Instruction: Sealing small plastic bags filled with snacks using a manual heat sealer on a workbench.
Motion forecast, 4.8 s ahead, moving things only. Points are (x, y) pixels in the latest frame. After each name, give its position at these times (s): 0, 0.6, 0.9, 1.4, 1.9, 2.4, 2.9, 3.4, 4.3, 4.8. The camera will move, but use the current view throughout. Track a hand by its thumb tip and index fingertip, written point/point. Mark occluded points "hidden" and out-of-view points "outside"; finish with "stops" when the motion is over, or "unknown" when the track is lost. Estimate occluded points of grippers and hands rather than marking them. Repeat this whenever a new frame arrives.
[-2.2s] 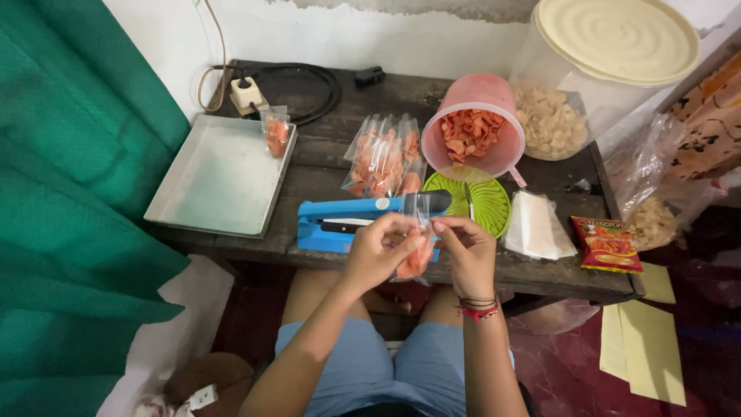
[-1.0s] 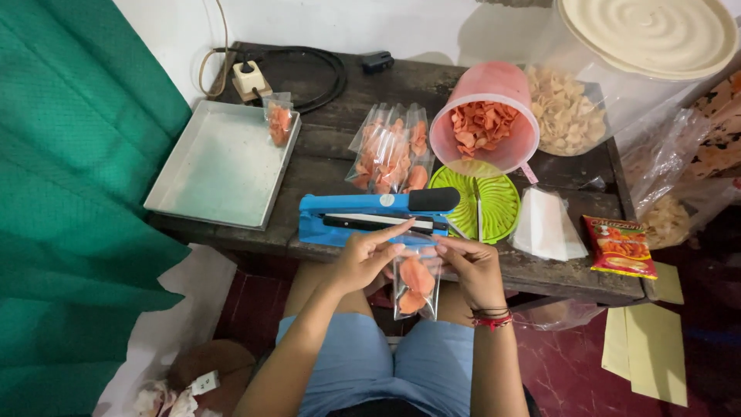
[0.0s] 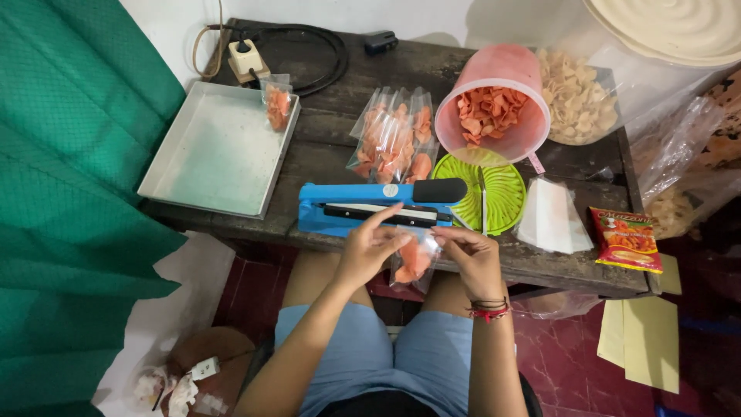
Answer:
small clear bag of orange snacks: (413, 258) (409, 252) (406, 250) (397, 245) stops
left hand: (410, 240)/(403, 205) (406, 236)/(405, 231) (401, 232)/(399, 229) (390, 224)/(390, 229) (384, 225)/(385, 229) (385, 224)/(387, 228) (386, 224)/(387, 227) (387, 224)/(387, 226) (383, 222)/(385, 222) (380, 222)/(382, 221)
right hand: (435, 238)/(436, 227) (441, 232)/(442, 217) (431, 234)/(428, 234) (422, 228)/(419, 230) (416, 226)/(415, 231) (416, 225)/(415, 230) (415, 225)/(415, 231) (415, 225)/(415, 231) (426, 174)/(432, 178) (431, 181)/(431, 190)

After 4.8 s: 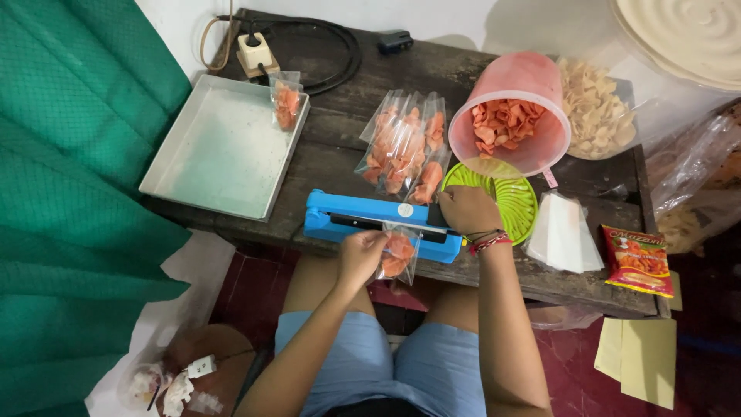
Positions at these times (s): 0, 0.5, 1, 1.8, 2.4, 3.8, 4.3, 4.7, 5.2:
right hand: (441, 194)/(440, 202) (444, 196)/(441, 206) (445, 201)/(442, 213) (440, 206)/(447, 224) (441, 202)/(448, 228) (435, 199)/(446, 225) (441, 188)/(443, 187) (454, 238)/(442, 249) (417, 236)/(412, 242)

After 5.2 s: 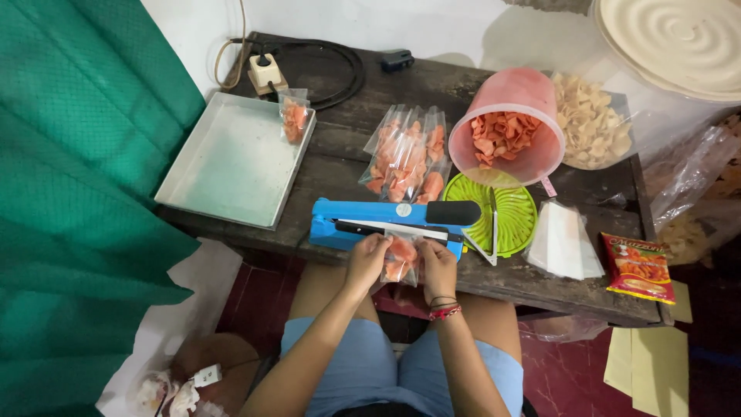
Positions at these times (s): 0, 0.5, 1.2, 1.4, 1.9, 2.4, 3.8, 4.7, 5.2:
small clear bag of orange snacks: (401, 258) (399, 260) (401, 264) (403, 265) (409, 267) (410, 267) (408, 276) (290, 125) (287, 124)
left hand: (390, 239)/(390, 250) (388, 237)/(388, 250) (391, 254)/(393, 262) (409, 266)/(396, 262) (416, 271)/(399, 267) (416, 272)/(402, 268) (407, 274)/(400, 270) (284, 118)/(283, 124) (294, 124)/(262, 113)
right hand: (421, 241)/(416, 247) (420, 244)/(415, 252) (421, 262)/(423, 251) (434, 255)/(426, 257) (422, 259)/(424, 255) (424, 262)/(425, 253) (417, 264)/(419, 263) (516, 245)/(516, 234) (492, 239)/(490, 229)

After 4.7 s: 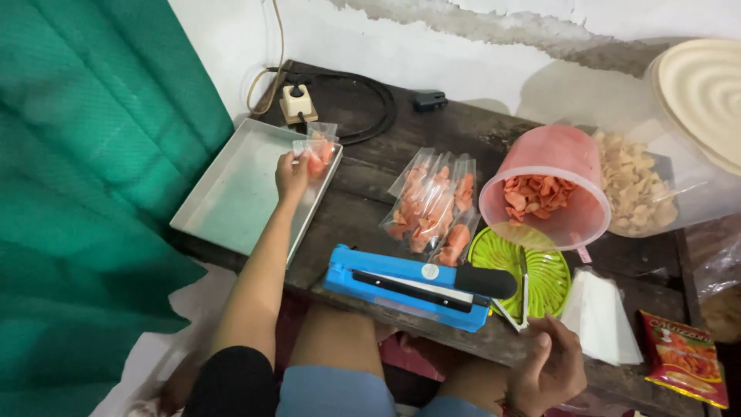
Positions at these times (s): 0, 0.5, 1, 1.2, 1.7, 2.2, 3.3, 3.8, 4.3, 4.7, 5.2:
small clear bag of orange snacks: (410, 206) (410, 206) (410, 206) (410, 206) (403, 213) (418, 195) (472, 378) (466, 368) (467, 348) (461, 341) (468, 361)
left hand: (307, 153)/(305, 158) (316, 161)/(285, 146) (310, 162)/(270, 141) (373, 180)/(367, 168) (403, 219)/(398, 207) (429, 207)/(428, 182) (485, 400)/(478, 343) (472, 404)/(457, 370) (480, 375)/(462, 360) (473, 375)/(469, 332) (480, 385)/(469, 317)
right hand: (548, 335)/(548, 320) (519, 318)/(517, 305) (523, 324)/(522, 312) (515, 324)/(514, 311) (518, 325)/(507, 318) (504, 325)/(491, 316) (501, 342)/(500, 335) (504, 349)/(501, 343) (484, 360)/(486, 347) (481, 352)/(485, 339) (490, 344)/(486, 336)

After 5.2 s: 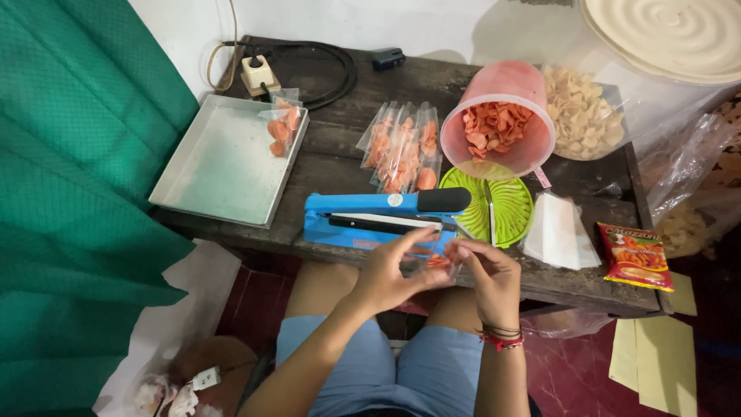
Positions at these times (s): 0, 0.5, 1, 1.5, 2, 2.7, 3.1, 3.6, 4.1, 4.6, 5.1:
small clear bag of orange snacks: (438, 261) (430, 281) (424, 293) (423, 291) (424, 281) (418, 273) (412, 270) (399, 259) (395, 252) stops
left hand: (450, 278)/(437, 228) (422, 248)/(431, 241) (403, 255)/(418, 242) (400, 252)/(423, 248) (426, 261)/(422, 233) (413, 251)/(417, 247) (403, 248)/(406, 248) (392, 236)/(394, 241) (383, 231)/(387, 241) (385, 227)/(387, 238) (382, 231)/(384, 250)
right hand: (459, 250)/(455, 244) (458, 251)/(452, 247) (457, 258)/(454, 246) (460, 266)/(453, 257) (448, 257)/(451, 241) (446, 253)/(444, 250) (436, 250)/(433, 252) (420, 240)/(418, 240) (414, 235)/(412, 235) (414, 234)/(417, 233) (407, 234)/(407, 226)

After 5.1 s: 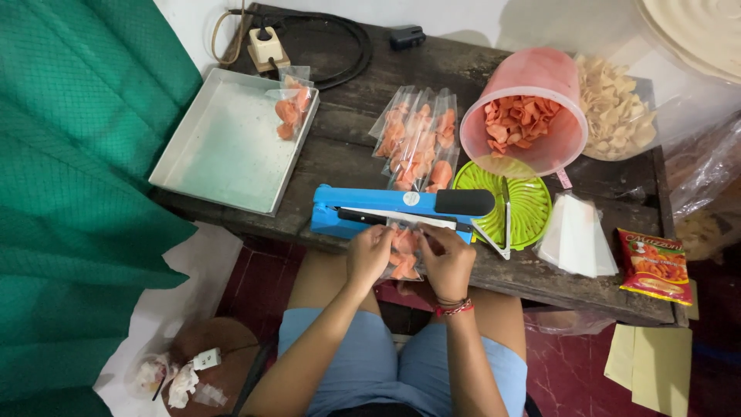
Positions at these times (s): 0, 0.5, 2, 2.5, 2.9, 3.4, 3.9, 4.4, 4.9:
right hand: (420, 234)/(420, 226) (423, 241)/(414, 233) (457, 191)/(461, 209) (457, 195)/(460, 211) (453, 198)/(461, 216) (457, 201)/(462, 221) stops

